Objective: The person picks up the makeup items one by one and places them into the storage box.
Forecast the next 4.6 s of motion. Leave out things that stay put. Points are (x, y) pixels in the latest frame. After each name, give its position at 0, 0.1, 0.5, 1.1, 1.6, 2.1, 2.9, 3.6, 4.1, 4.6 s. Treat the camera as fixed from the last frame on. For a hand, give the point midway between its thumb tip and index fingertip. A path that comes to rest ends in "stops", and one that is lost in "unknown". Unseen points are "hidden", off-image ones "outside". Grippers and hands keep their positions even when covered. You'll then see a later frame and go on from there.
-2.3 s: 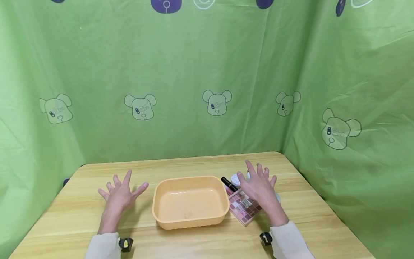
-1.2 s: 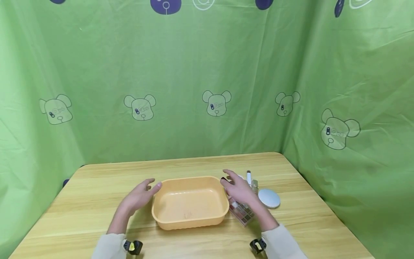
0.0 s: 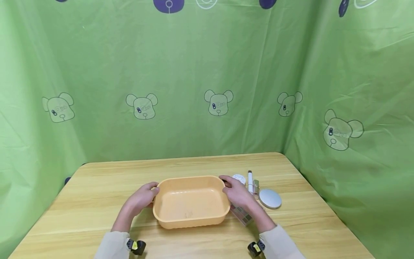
right hand: (232, 181) (232, 181) (231, 181) (230, 181) (230, 181) (239, 175) (248, 181) (249, 195) (248, 200) (247, 201)

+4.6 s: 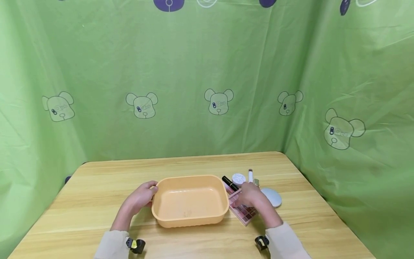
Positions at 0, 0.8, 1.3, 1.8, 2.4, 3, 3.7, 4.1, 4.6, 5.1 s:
right hand: (247, 200) (248, 197) (248, 195) (249, 196) (249, 192) (249, 190) (254, 189) stops

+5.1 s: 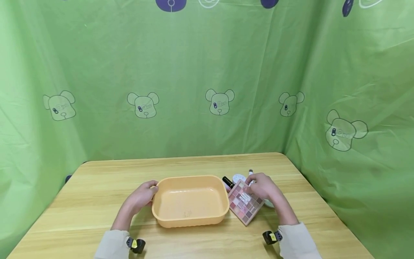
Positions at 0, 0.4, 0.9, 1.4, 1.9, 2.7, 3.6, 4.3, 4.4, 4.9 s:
pink eyeshadow palette: (246, 202) (246, 200) (246, 195) (246, 190) (241, 185) (227, 187) (208, 193) (193, 195) (190, 195) (183, 197)
right hand: (255, 187) (256, 185) (258, 181) (261, 175) (256, 172) (242, 173) (223, 178) (208, 183) (205, 184) (197, 187)

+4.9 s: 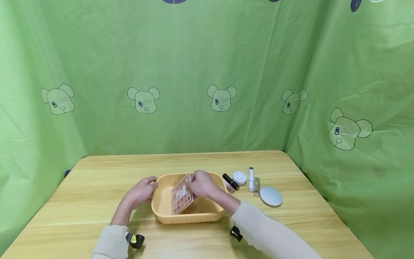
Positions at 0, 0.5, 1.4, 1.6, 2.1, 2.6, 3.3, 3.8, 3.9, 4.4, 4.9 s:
pink eyeshadow palette: (183, 194) (176, 195) (175, 197) (175, 198) (176, 200) stops
right hand: (198, 184) (192, 186) (194, 193) (194, 194) (196, 195) (198, 197) stops

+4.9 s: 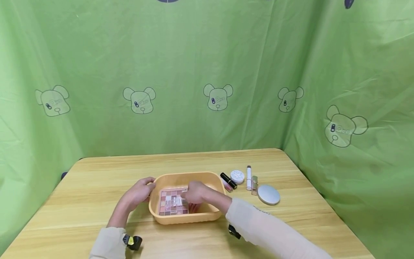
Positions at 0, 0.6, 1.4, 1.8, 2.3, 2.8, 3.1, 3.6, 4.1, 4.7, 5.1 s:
right hand: (196, 199) (200, 192) (212, 178) (220, 176) (230, 172) (247, 173) (253, 175) (264, 181) (273, 186) (274, 188) (275, 190)

